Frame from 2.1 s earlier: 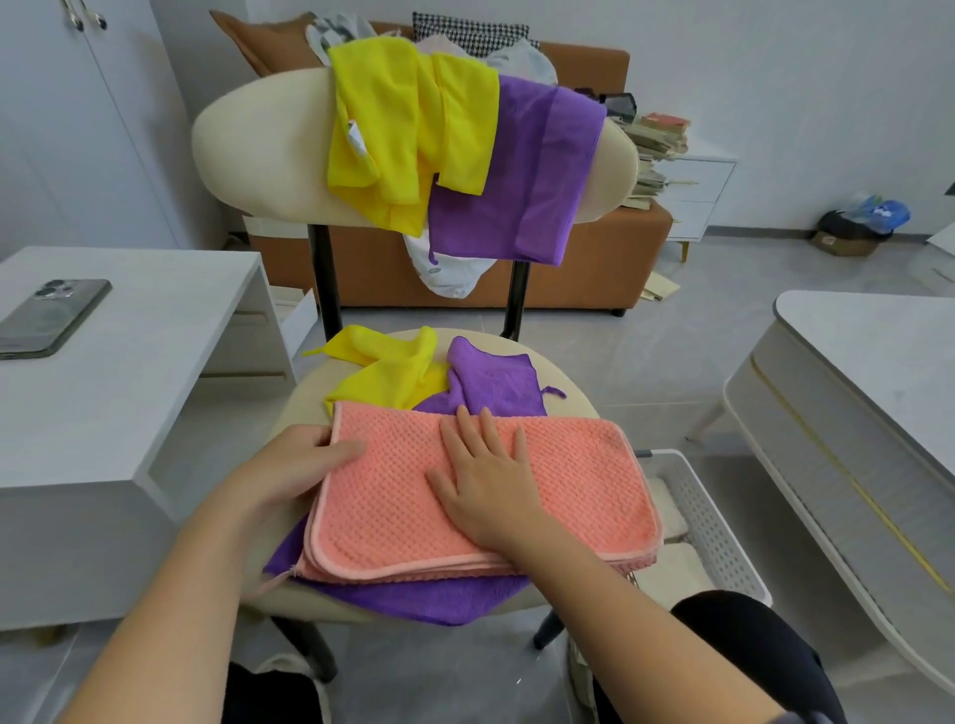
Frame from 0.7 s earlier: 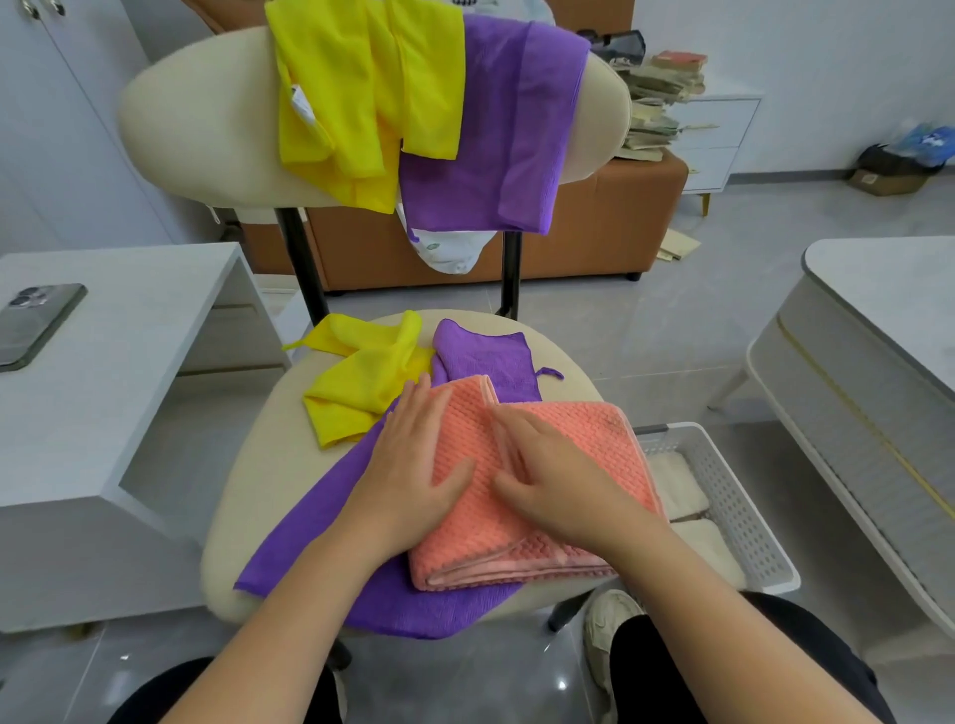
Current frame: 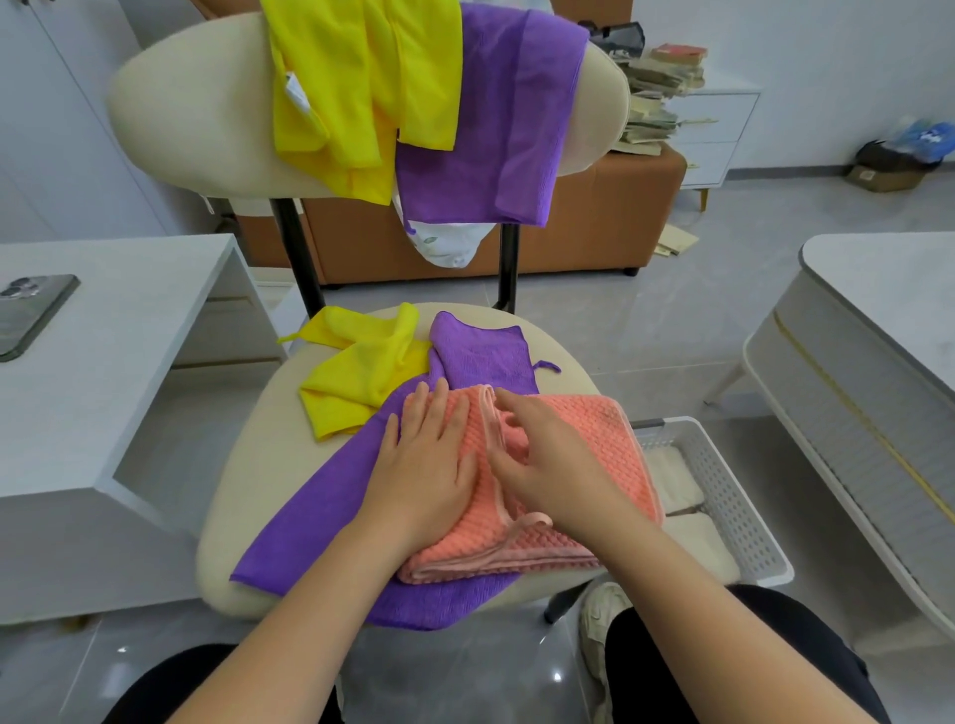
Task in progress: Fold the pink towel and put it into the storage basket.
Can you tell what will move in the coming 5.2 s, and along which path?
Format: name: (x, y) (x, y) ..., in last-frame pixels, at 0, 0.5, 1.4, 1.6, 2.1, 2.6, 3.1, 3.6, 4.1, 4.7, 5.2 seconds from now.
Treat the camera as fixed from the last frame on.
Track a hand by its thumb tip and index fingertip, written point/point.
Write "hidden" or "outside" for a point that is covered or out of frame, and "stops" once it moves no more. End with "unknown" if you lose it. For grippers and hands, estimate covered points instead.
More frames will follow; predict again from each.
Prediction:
pink towel: (525, 484) (526, 476) (605, 463) (605, 446) (544, 514) (537, 535) (551, 532) (519, 477) (548, 374) (519, 417) (515, 404)
left hand: (470, 446)/(461, 385) (429, 399)/(447, 429) (589, 398)/(586, 415) (588, 392)/(583, 382) (505, 450)/(467, 418) (486, 460)/(461, 451) (525, 440)/(497, 380) (489, 475)/(494, 438) (468, 382)/(499, 385) (470, 402)/(450, 368) (436, 341)/(438, 363)
right hand: (489, 442)/(486, 386) (496, 477)/(484, 415) (632, 421)/(627, 442) (632, 380)/(622, 383) (547, 448)/(533, 413) (539, 458)/(522, 441) (536, 414)/(523, 416) (586, 442)/(552, 419) (610, 364)/(598, 366) (565, 373)/(562, 364) (582, 354)/(582, 361)

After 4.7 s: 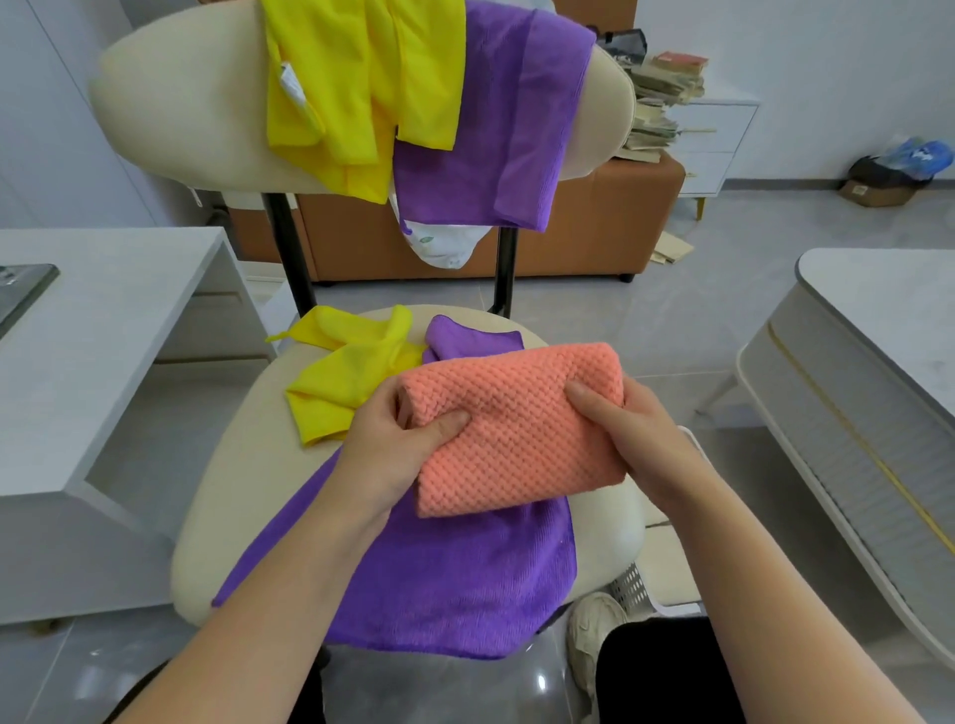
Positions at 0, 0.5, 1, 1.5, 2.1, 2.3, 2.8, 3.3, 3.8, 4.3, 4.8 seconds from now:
pink towel: (513, 427) (512, 414) (655, 498) (730, 407) (732, 543) (709, 548) (686, 548) (669, 557) (683, 566) stops
purple towel: (440, 537) (440, 537) (440, 537) (440, 537) (440, 537) (440, 537) (440, 537) (440, 537) (440, 537) (440, 537) (439, 506)
left hand: (463, 412)/(443, 375) (430, 348)/(431, 370) (699, 496)/(669, 464) (642, 351)/(629, 370) (676, 520)/(654, 492) (665, 540)/(654, 515) (658, 538)/(658, 537) (649, 554)/(641, 544) (690, 528)/(675, 514) (499, 418)/(493, 397) (410, 429)/(392, 387)
right hand: (562, 385)/(559, 375) (580, 366)/(580, 373) (615, 458)/(599, 466) (819, 360)/(810, 382) (773, 524)/(771, 499) (749, 530)/(741, 506) (697, 560)/(695, 538) (688, 564)/(674, 533) (732, 505)/(714, 472) (570, 423)/(550, 397) (529, 436)/(521, 409)

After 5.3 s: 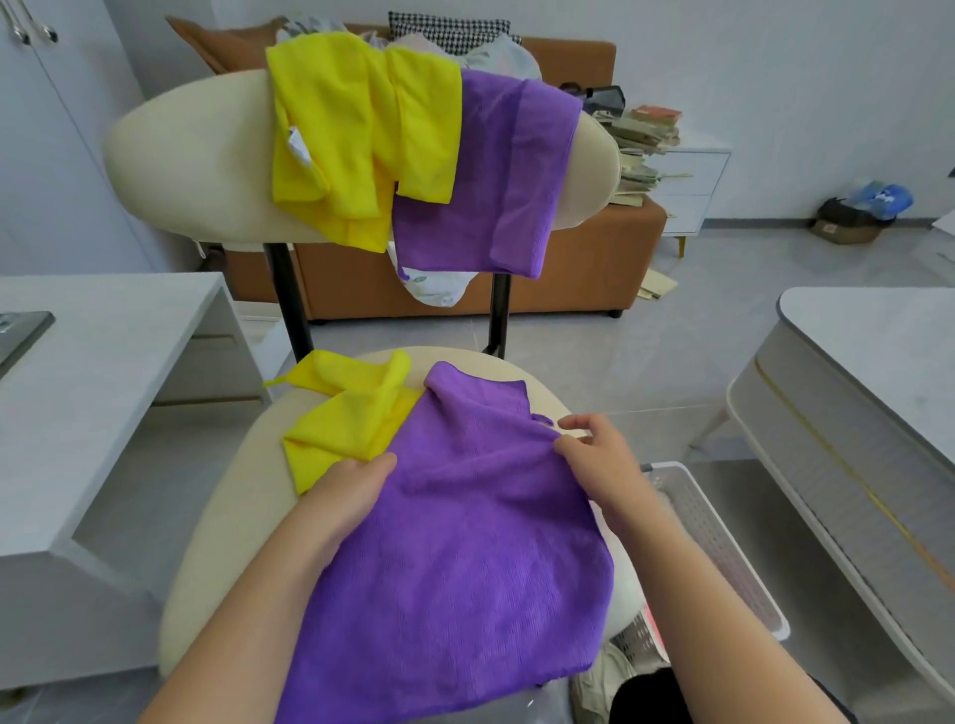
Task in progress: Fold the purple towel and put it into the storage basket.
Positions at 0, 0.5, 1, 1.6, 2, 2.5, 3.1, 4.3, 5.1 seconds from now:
purple towel: (455, 552) (474, 537) (474, 536) (461, 534) (460, 536) (451, 475) (467, 459) (469, 534) (469, 533)
yellow towel: (346, 412) (346, 412) (351, 402) (343, 390) (354, 398) stops
left hand: (406, 445)/(400, 477) (433, 464)/(433, 467) (394, 431)/(378, 394) (357, 415)/(333, 368) (404, 480)/(389, 497) (349, 394)/(378, 380) (341, 443)/(363, 449) (346, 463)/(328, 478) (343, 454)/(330, 465)
right hand: (558, 444)/(552, 428) (583, 443)/(557, 429) (566, 429)/(547, 425) (567, 442)/(549, 448) (568, 423)/(552, 421) (589, 397)/(581, 375) (619, 447)/(623, 460) (568, 432)/(570, 439) (566, 429)/(567, 431)

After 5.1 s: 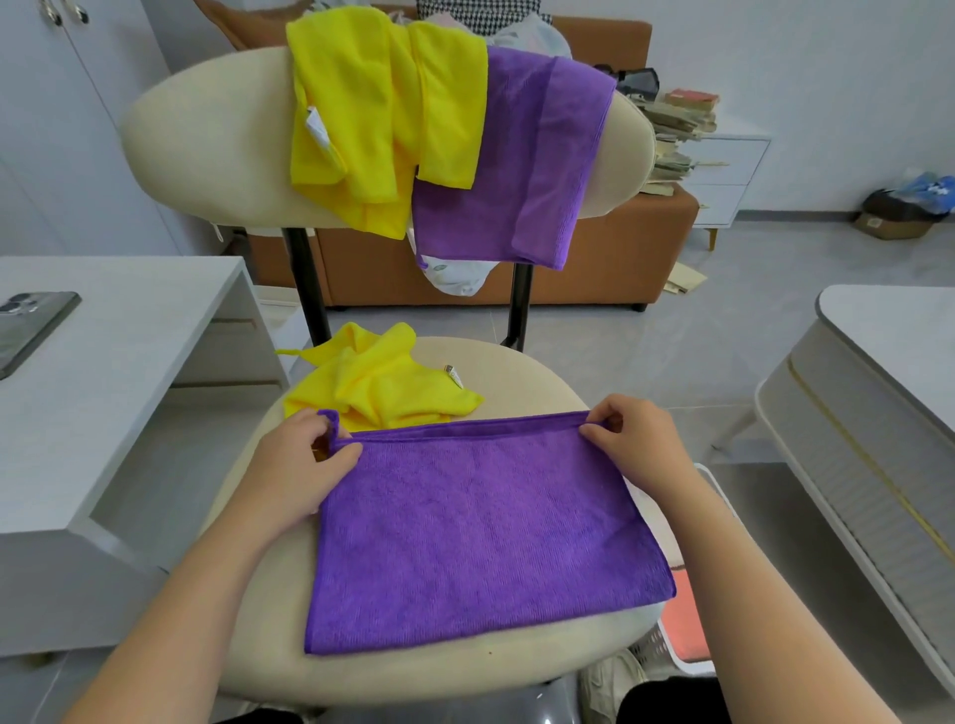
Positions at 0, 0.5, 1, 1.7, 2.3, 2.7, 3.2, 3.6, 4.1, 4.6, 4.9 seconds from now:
purple towel: (480, 530) (484, 521) (499, 492) (479, 582) (457, 551) (457, 551) (457, 551) (456, 551) (507, 544) (572, 539) (578, 539)
left hand: (355, 445)/(341, 455) (355, 431)/(362, 425) (350, 427)/(353, 425) (342, 469)/(335, 482) (432, 458)/(418, 450) (434, 510)/(417, 441) (309, 480)/(276, 465) (327, 535)/(331, 551) (497, 466)/(526, 507) (522, 505)/(512, 447) (541, 527)/(513, 445)
right hand: (585, 427)/(586, 430) (599, 416)/(602, 412) (634, 378)/(631, 402) (601, 449)/(610, 471) (497, 459)/(512, 414) (494, 484)/(510, 433) (517, 463)/(544, 413) (418, 511)/(439, 457) (531, 424)/(468, 448) (578, 483)/(569, 478) (600, 461)/(582, 461)

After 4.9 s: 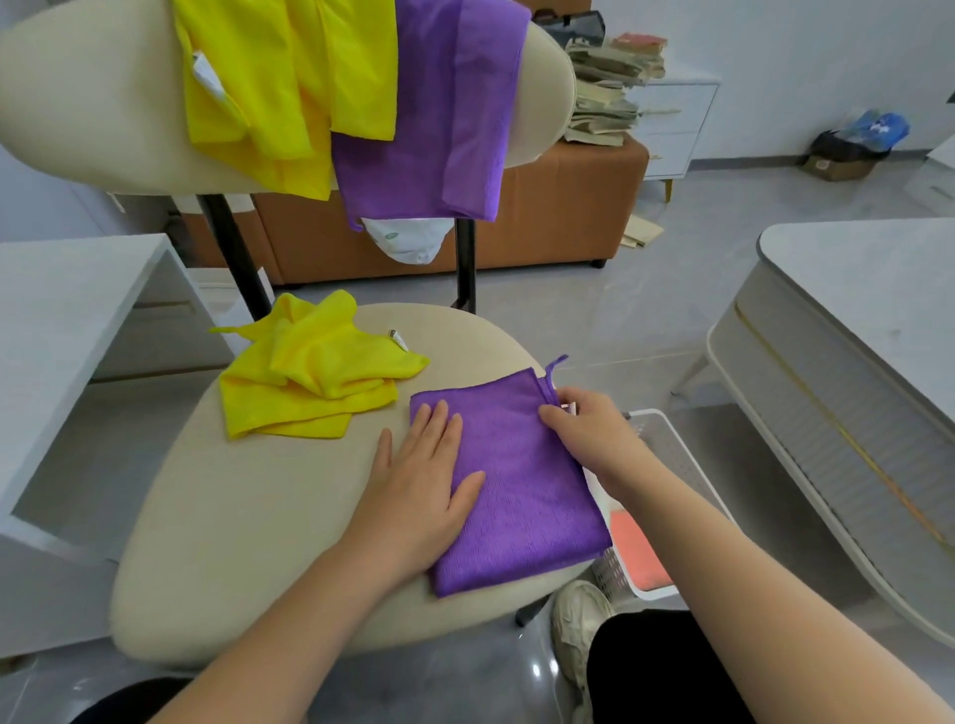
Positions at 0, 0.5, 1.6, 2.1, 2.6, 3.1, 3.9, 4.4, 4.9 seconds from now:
purple towel: (507, 481) (473, 480) (473, 480) (473, 480) (473, 480) (473, 480) (473, 480) (473, 480) (480, 468)
left hand: (477, 475)/(455, 401) (490, 469)/(463, 410) (470, 455)/(440, 401) (474, 492)/(449, 457) (467, 558)/(473, 506) (444, 553)/(469, 500) (459, 559)/(461, 480) (438, 467)/(404, 410) (454, 552)/(458, 537)
right hand: (542, 409)/(525, 411) (521, 404)/(525, 352) (473, 437)/(487, 388) (483, 446)/(489, 389) (479, 443)/(490, 392) (477, 443)/(490, 393) (480, 443)/(491, 391) (504, 439)/(492, 397) (546, 462)/(504, 418)

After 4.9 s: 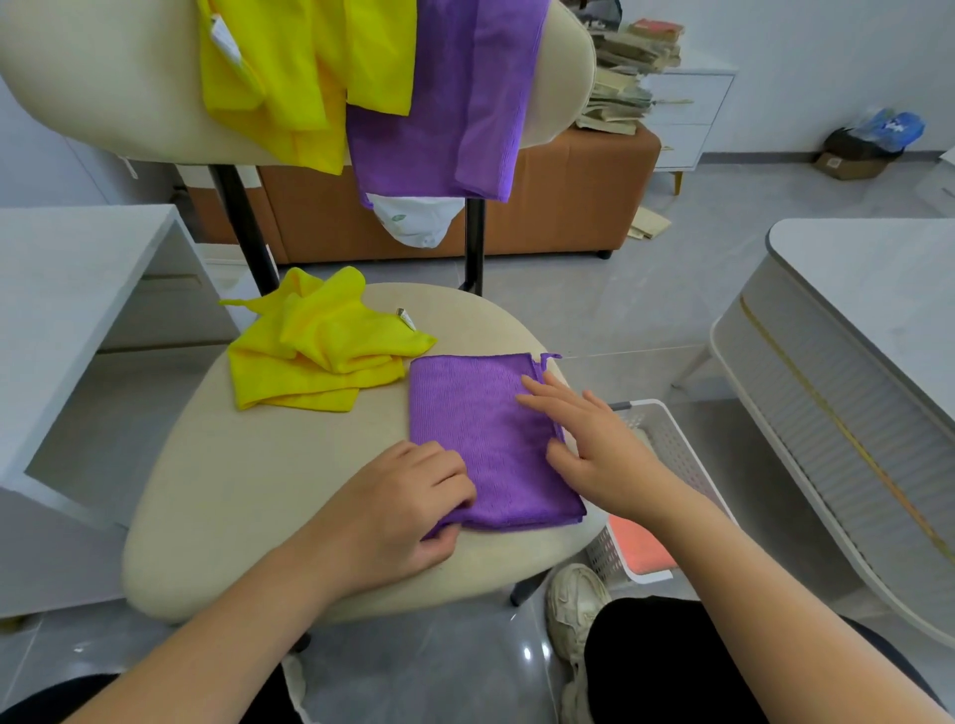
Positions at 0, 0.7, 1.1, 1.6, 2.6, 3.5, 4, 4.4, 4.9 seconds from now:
purple towel: (489, 440) (487, 431) (486, 432) (477, 406) (469, 416) (466, 406) (432, 435) (410, 517) (420, 487)
left hand: (458, 524)/(463, 510) (469, 527)/(470, 437) (435, 502)/(463, 451) (415, 380)/(411, 411) (412, 391)/(412, 382) (441, 373)/(428, 360) (403, 358)/(408, 357) (451, 417)/(443, 422) (425, 379)/(422, 390)
right hand: (551, 441)/(511, 397) (556, 472)/(523, 463) (553, 494)/(502, 446) (538, 386)/(552, 417) (465, 438)/(459, 391) (489, 408)/(485, 410) (481, 384)/(462, 348) (461, 412)/(465, 431) (446, 427)/(450, 418)

